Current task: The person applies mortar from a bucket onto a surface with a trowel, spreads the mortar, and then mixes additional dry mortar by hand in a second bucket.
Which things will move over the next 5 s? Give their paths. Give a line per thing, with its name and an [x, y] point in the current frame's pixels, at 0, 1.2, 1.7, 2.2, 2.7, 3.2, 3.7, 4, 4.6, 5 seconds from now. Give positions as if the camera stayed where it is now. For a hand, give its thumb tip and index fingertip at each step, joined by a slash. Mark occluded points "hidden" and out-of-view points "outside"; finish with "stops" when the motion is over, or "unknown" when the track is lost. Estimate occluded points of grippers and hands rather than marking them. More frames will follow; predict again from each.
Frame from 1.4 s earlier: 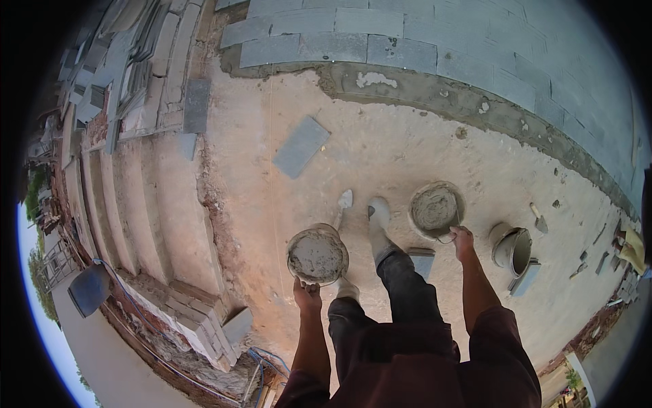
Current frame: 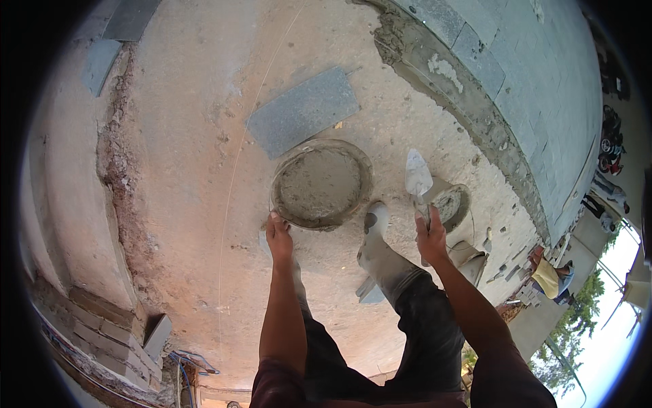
large mortar bucket with wire handle: [321, 185] [329, 169] [325, 167] [315, 168] [329, 166] [343, 164] [335, 165] [330, 167] [327, 168] [340, 163]
pointed trowel with pale handle: [420, 189] [339, 167] [356, 171] [427, 40] [424, 73] [349, 134] [357, 162] [397, 128] [434, 42] [387, 134]
left hand: [273, 214]/[278, 208] [282, 164]/[278, 180] [272, 167]/[269, 182] [261, 171]/[259, 181] [277, 165]/[272, 179] [304, 147]/[292, 165] [293, 150]/[283, 167] [283, 157]/[276, 173] [281, 159]/[274, 172] [296, 147]/[286, 165]
right hand: [416, 218]/[423, 212] [361, 180]/[369, 169] [380, 186]/[385, 175] [430, 69]/[436, 60] [441, 105]/[445, 86] [380, 154]/[380, 142] [386, 174]/[384, 167] [418, 148]/[413, 136] [442, 70]/[450, 53] [416, 158]/[414, 139]

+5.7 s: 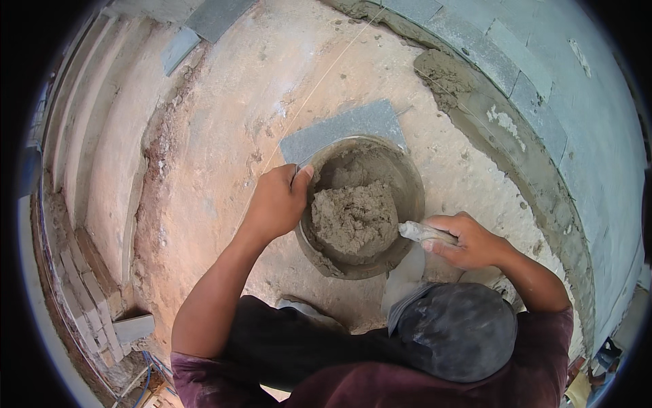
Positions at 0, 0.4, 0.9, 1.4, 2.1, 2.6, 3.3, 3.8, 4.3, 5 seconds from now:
pointed trowel with pale handle: [394, 227] [459, 109] [459, 49] [451, 64] [476, 100] [457, 84] [457, 75] [466, 80] [472, 100] [488, 107]
left hand: [309, 169]/[293, 189] [296, 178]/[287, 197] [294, 180]/[284, 196] [305, 173]/[293, 190] [297, 172]/[287, 188] [302, 170]/[293, 185] [296, 173]/[287, 185] [297, 173]/[288, 184] [301, 170]/[291, 184] [307, 169]/[296, 181]
right hand: [428, 245]/[425, 237] [480, 143]/[473, 141] [472, 80]/[478, 65] [469, 77]/[474, 77] [494, 113]/[496, 111] [470, 94]/[474, 105] [475, 84]/[481, 86] [486, 94]/[489, 105] [493, 117]/[497, 111] [503, 120]/[505, 128]

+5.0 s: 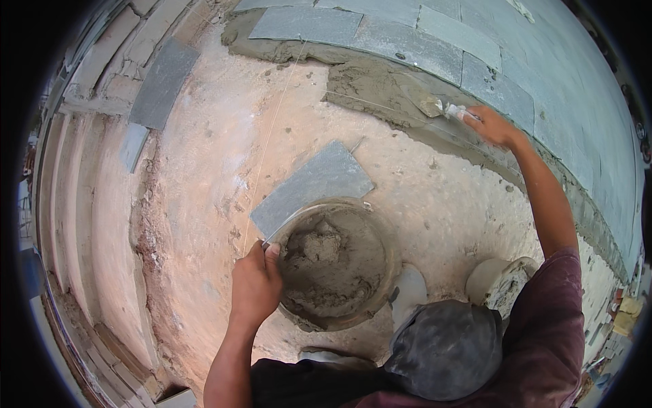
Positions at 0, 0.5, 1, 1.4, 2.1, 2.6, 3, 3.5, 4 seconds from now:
large mortar bucket with wire handle: [335, 264] [354, 251] [348, 256] [342, 259] stops
pointed trowel with pale handle: [441, 107] [413, 185] [386, 262] [384, 271] [374, 68] [363, 69] [375, 73] [395, 61] [392, 88]
left hand: [274, 247]/[270, 258] [308, 212]/[298, 238] [293, 214]/[292, 243] [289, 217]/[285, 247] [281, 228]/[278, 256] stops
right hand: [460, 115]/[465, 121] [459, 206]/[455, 184] [417, 269]/[419, 256] [416, 275]/[416, 266] [401, 97]/[404, 78] [387, 89]/[391, 76] [396, 72]/[406, 78] [419, 61]/[429, 72] [417, 93]/[423, 91]

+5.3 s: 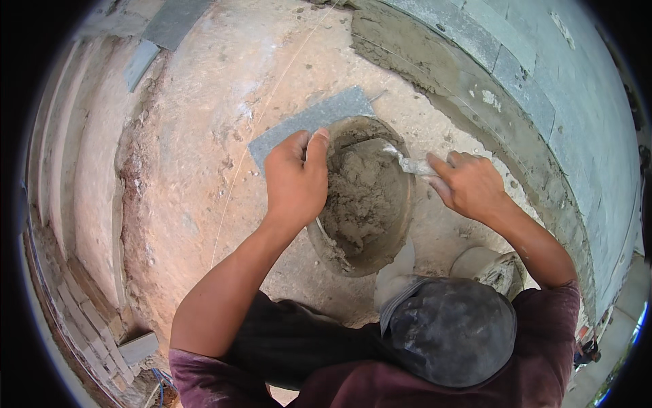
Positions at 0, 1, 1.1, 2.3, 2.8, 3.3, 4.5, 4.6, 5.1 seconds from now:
pointed trowel with pale handle: [394, 154] [415, 202] [417, 199] [399, 33] [405, 23] [399, 37] [419, 46] [420, 54] [462, 86]
left hand: [322, 133]/[310, 166] [309, 142]/[298, 174] [309, 142]/[297, 175] [312, 145]/[301, 176] [312, 144]/[300, 177] [315, 141]/[304, 174] [312, 144]/[300, 175] stops
right hand: [433, 181]/[434, 160] [448, 215]/[442, 201] [451, 212]/[444, 198] [416, 47]/[418, 54] [426, 33]/[429, 38] [422, 42]/[425, 50] [449, 57]/[450, 52] [453, 66]/[453, 61] [490, 99]/[489, 94]

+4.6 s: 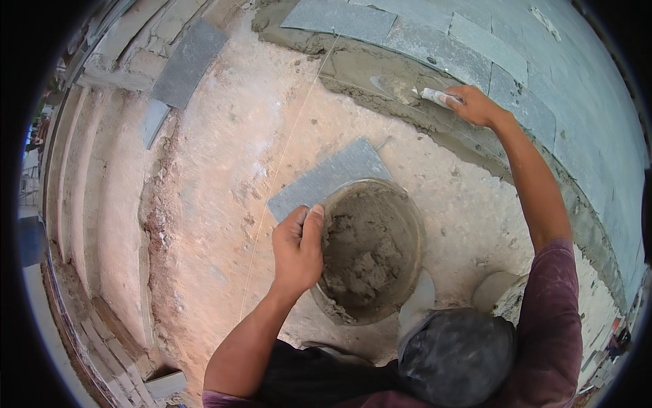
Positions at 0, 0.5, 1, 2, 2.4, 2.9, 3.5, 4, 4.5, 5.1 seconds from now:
pointed trowel with pale handle: [416, 92] [461, 118] [457, 106] [486, 117] [503, 138] [429, 212] [399, 276] [425, 259] [367, 65] [339, 24]
left hand: [318, 208]/[311, 237] [317, 209]/[310, 238] [322, 206]/[313, 235] [319, 206]/[310, 235] [317, 206]/[309, 236] [330, 196]/[322, 227] [332, 192]/[327, 223] [323, 199]/[314, 230] [317, 206]/[313, 236] [319, 206]/[315, 236]
right hand: [448, 99]/[449, 93] [489, 125]/[489, 119] [486, 117]/[488, 113] [509, 130]/[509, 130] [525, 150]/[526, 147] [471, 233]/[469, 210] [436, 282]/[433, 274] [461, 264]/[456, 249] [406, 80]/[405, 74] [377, 45]/[384, 31]

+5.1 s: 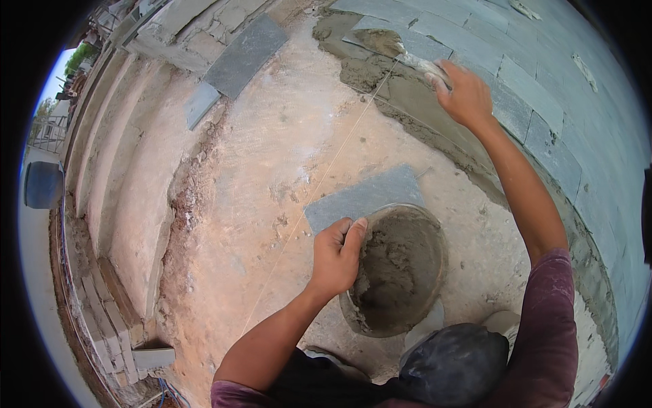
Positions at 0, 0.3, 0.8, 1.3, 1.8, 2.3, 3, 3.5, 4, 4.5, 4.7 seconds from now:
pointed trowel with pale handle: [402, 52] [461, 184] [428, 227] [404, 284] [434, 289] [449, 264] [380, 66] [381, 60] [384, 68] [380, 70] [376, 78]
left hand: [362, 221]/[352, 248] [365, 217]/[352, 243] [362, 217]/[350, 242] [369, 212]/[355, 239] [371, 211]/[355, 239] [363, 218]/[349, 242] [362, 222]/[354, 246] [365, 220]/[354, 247] [364, 221]/[354, 248] [374, 216]/[363, 244] [374, 216]/[362, 244]
right hand: [434, 80]/[441, 66] [493, 215]/[502, 192] [458, 252]/[465, 232] [433, 295]/[439, 291] [468, 296]/[467, 290] [482, 270]/[481, 265] [399, 76]/[405, 76] [406, 74]/[405, 64] [409, 76]/[410, 73] [404, 81]/[407, 79] [404, 85]/[406, 84]

